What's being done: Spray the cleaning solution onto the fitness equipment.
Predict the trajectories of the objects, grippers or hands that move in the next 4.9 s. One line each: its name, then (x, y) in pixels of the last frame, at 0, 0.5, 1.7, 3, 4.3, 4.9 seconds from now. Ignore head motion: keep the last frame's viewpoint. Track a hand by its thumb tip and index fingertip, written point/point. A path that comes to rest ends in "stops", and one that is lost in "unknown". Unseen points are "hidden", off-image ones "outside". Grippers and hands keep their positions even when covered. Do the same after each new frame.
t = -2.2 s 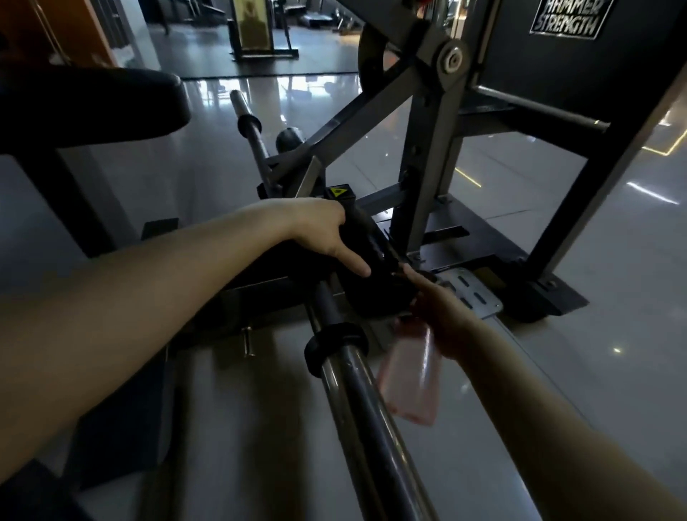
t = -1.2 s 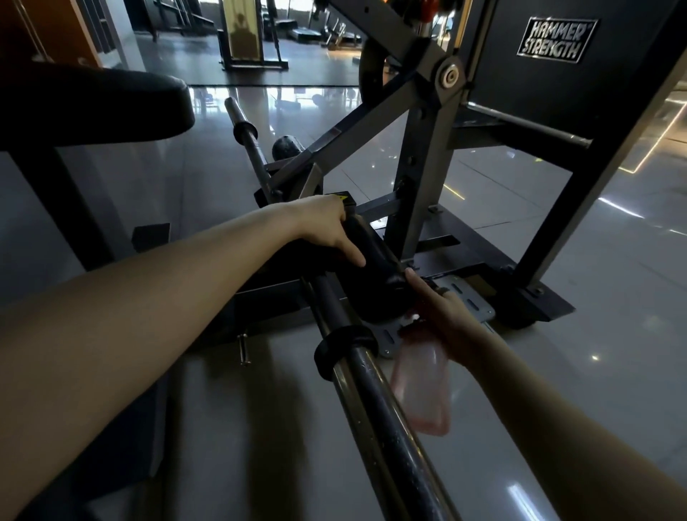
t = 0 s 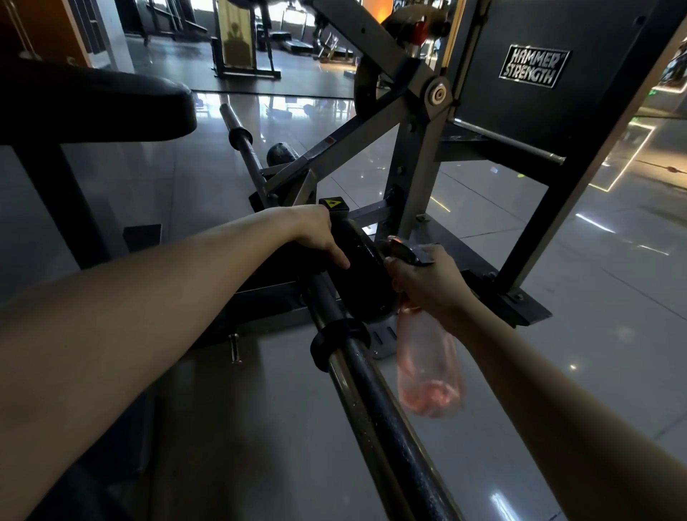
pink spray bottle: (427, 352) (402, 350) (405, 345) (423, 361) (405, 354) (447, 342)
right hand: (389, 259)/(396, 275) (367, 271)/(389, 279) (357, 263)/(367, 270) (404, 276)/(405, 285) (368, 273)/(390, 281) (375, 268)/(385, 272)

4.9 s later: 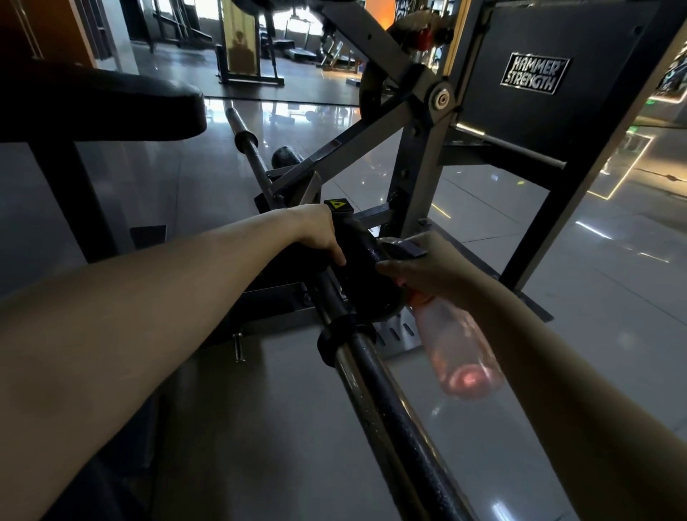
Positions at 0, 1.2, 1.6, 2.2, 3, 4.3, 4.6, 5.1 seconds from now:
pink spray bottle: (451, 338) (439, 415) (453, 389) (437, 403) outside (514, 37) (470, 85) (448, 132)
dark red cloth: (298, 261) (345, 267) (351, 264) (348, 264) (587, 259) hidden hidden (402, 15)
left hand: (346, 264)/(329, 256) (402, 276)/(366, 249) (401, 275)/(367, 245) (401, 275)/(369, 243) outside/(583, 221) outside (427, 23)/(405, 32) (421, 8)/(410, 28)
right hand: (380, 266)/(390, 270) (414, 351)/(416, 361) (445, 330)/(447, 338) (407, 334)/(416, 348) (681, 153)/outside (488, 23)/(474, 9) (438, 82)/(423, 81) (405, 151)/(399, 156)

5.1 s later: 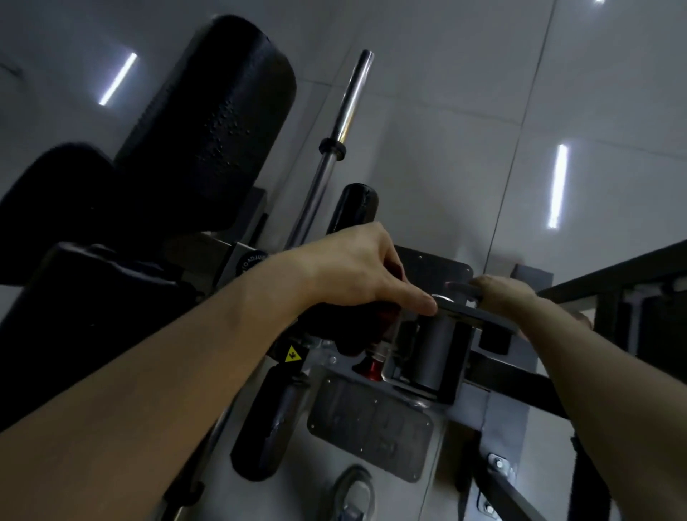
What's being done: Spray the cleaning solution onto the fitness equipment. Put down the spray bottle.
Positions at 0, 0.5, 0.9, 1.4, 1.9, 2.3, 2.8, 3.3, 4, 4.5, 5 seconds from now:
pink spray bottle: (580, 320) (471, 286) (540, 350) (542, 344) (548, 307) (474, 504) outside outside outside outside outside
dark red cloth: (349, 324) (349, 322) (373, 342) (367, 344) (363, 352) outside outside outside outside outside hidden
left hand: (434, 301)/(410, 302) (433, 297)/(408, 298) (433, 300)/(409, 295) (424, 294)/(410, 291) (413, 306)/(396, 277) outside/(410, 514) outside outside outside outside unknown
right hand: (473, 301)/(468, 294) (479, 299)/(481, 295) (479, 297)/(481, 296) (480, 287)/(480, 279) (546, 250)/(567, 236) outside outside outside outside outside unknown

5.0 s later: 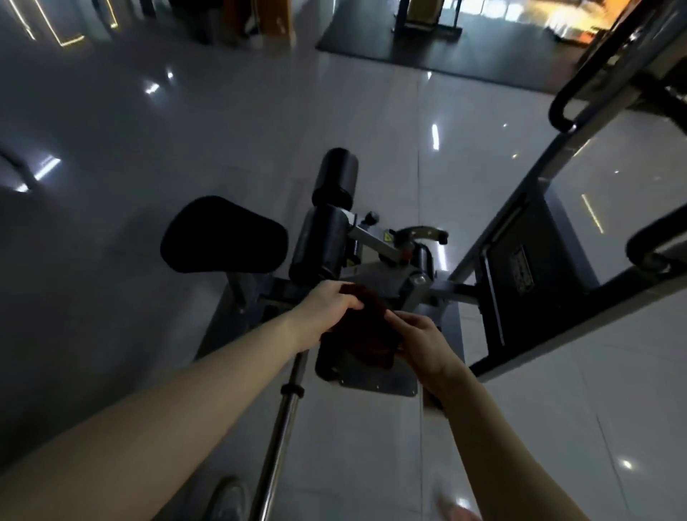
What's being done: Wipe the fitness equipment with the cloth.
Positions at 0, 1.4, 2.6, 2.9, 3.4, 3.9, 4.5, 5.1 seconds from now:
dark red cloth: (367, 325) (335, 253) (326, 245) (350, 215) (335, 246) (339, 238) (330, 253) (340, 263)
left hand: (359, 306)/(372, 302) (314, 196)/(302, 202) (325, 205)/(322, 218) (325, 218)/(314, 216) (326, 214)/(312, 215) (326, 216)/(309, 219) (313, 211)/(316, 206) (329, 213)/(325, 206)
right hand: (385, 313)/(372, 317) (334, 256)/(342, 247) (328, 238)/(332, 243) (349, 211)/(351, 217) (335, 242)/(335, 248) (335, 235)/(335, 240) (309, 245)/(337, 250) (332, 253)/(342, 260)

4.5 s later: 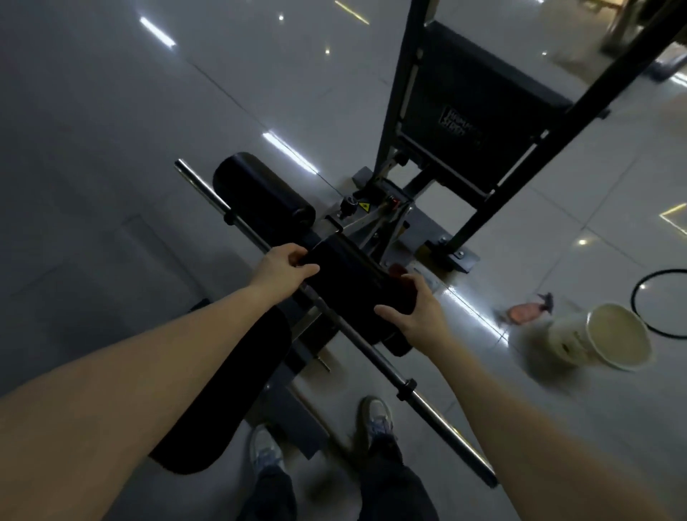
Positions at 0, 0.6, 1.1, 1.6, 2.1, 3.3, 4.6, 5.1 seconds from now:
dark red cloth: (401, 290) (410, 286) (393, 283) (370, 264) (382, 268) (406, 303) (395, 269) (359, 249)
left hand: (319, 266)/(310, 257) (332, 250)/(316, 247) (336, 247)/(317, 245) (334, 249)/(320, 244) (336, 248)/(316, 246) (324, 250)/(314, 248) (337, 236)/(317, 245) (323, 239)/(320, 245)
right hand: (376, 306)/(397, 279) (394, 286)/(400, 280) (383, 299)/(388, 281) (352, 289)/(351, 262) (344, 251)/(345, 241) (373, 301)/(400, 288) (369, 284)/(371, 275) (326, 229)/(323, 224)

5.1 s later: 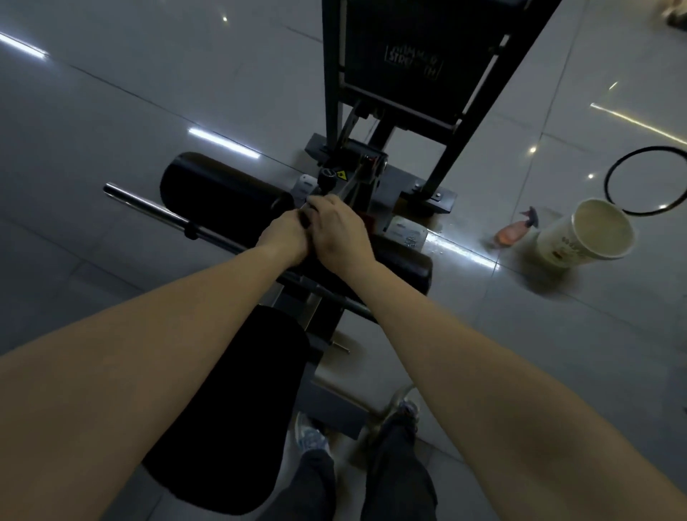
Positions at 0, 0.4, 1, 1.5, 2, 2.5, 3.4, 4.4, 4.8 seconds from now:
dark red cloth: (360, 226) (469, 280) (424, 255) (443, 286) (377, 235) (415, 244) (435, 272) (438, 268) (367, 235)
left hand: (313, 226)/(312, 234) (328, 217)/(309, 236) (328, 252)/(307, 241) (341, 227)/(323, 220) (324, 231)/(318, 231) (336, 220)/(325, 220) (334, 221)/(321, 222) (334, 217)/(325, 222) (313, 226)/(311, 237)
right hand: (316, 214)/(310, 210) (486, 262)/(473, 268) (384, 288)/(410, 249) (401, 258)/(407, 258) (335, 232)/(330, 219) (413, 260)/(409, 253) (394, 293)/(428, 265) (400, 261)/(425, 268) (319, 219)/(324, 195)

